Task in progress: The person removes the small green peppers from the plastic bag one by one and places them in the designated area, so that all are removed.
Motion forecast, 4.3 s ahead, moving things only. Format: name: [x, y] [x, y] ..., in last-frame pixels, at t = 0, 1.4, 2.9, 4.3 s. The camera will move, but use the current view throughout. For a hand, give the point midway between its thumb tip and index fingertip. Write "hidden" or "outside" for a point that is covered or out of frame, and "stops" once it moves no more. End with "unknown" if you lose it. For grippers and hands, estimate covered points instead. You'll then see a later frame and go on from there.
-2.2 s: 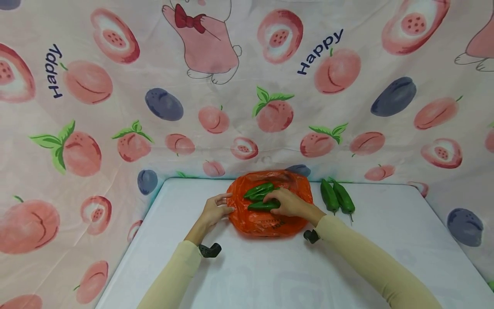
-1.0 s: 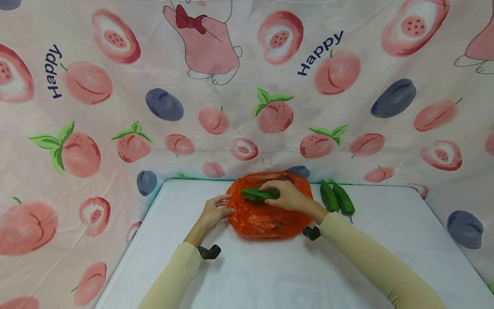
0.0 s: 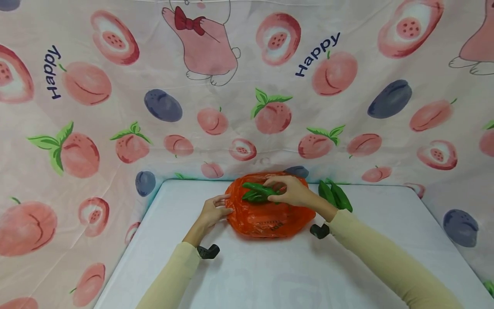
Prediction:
small green pepper: [261, 189] [281, 187] [329, 186] [355, 194]
right hand: [267, 193] [288, 192] [334, 189] [357, 192]

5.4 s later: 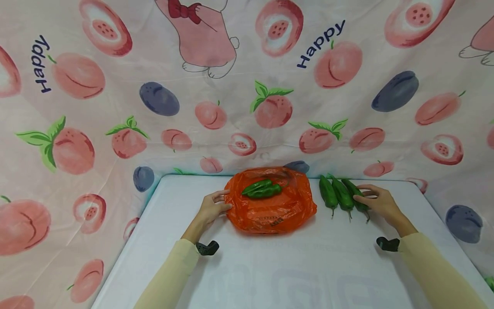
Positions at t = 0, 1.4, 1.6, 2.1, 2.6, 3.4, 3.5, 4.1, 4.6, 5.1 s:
right hand: [355, 191] [353, 193] [353, 194] [355, 196] [352, 191] [336, 187] [334, 186] [317, 183] [298, 181] [281, 184]

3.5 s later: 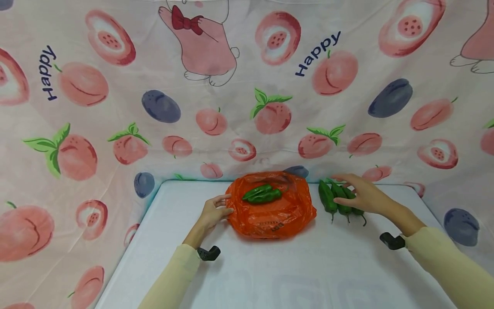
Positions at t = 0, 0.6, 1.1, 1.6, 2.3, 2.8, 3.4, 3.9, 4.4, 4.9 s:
right hand: [333, 190] [317, 187] [298, 185] [281, 188] [266, 195] [264, 196] [265, 200] [263, 204] stops

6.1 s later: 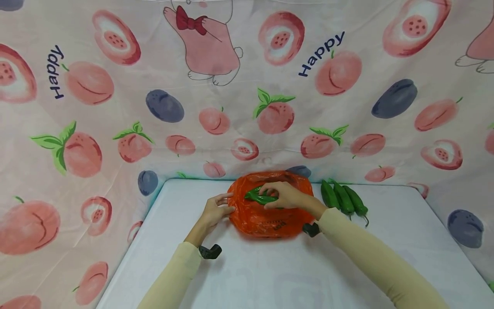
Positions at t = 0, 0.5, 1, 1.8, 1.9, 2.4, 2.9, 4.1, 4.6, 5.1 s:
small green pepper: [264, 199] [275, 196] [295, 200] [324, 211] [327, 214] [336, 224] [341, 234] stops
right hand: [263, 202] [273, 198] [294, 202] [320, 212] [322, 213] [332, 221] [336, 230] stops

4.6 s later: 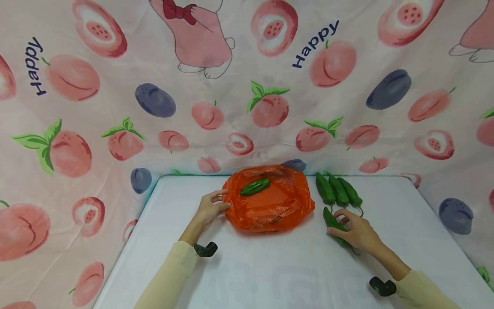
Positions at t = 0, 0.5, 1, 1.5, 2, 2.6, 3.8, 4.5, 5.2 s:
right hand: [331, 224] [331, 224] [334, 217] [332, 206] [327, 197] [316, 190] [272, 184] [256, 188] [250, 191]

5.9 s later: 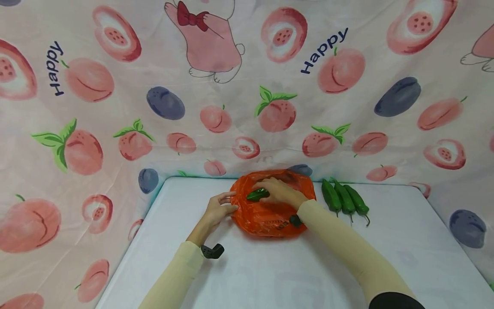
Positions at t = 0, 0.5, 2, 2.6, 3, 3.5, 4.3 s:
small green pepper: [259, 195] [260, 198] [263, 195] [270, 195] [277, 196] [288, 199] [323, 208]
right hand: [257, 195] [259, 195] [260, 194] [266, 193] [273, 194] [285, 196] [321, 204]

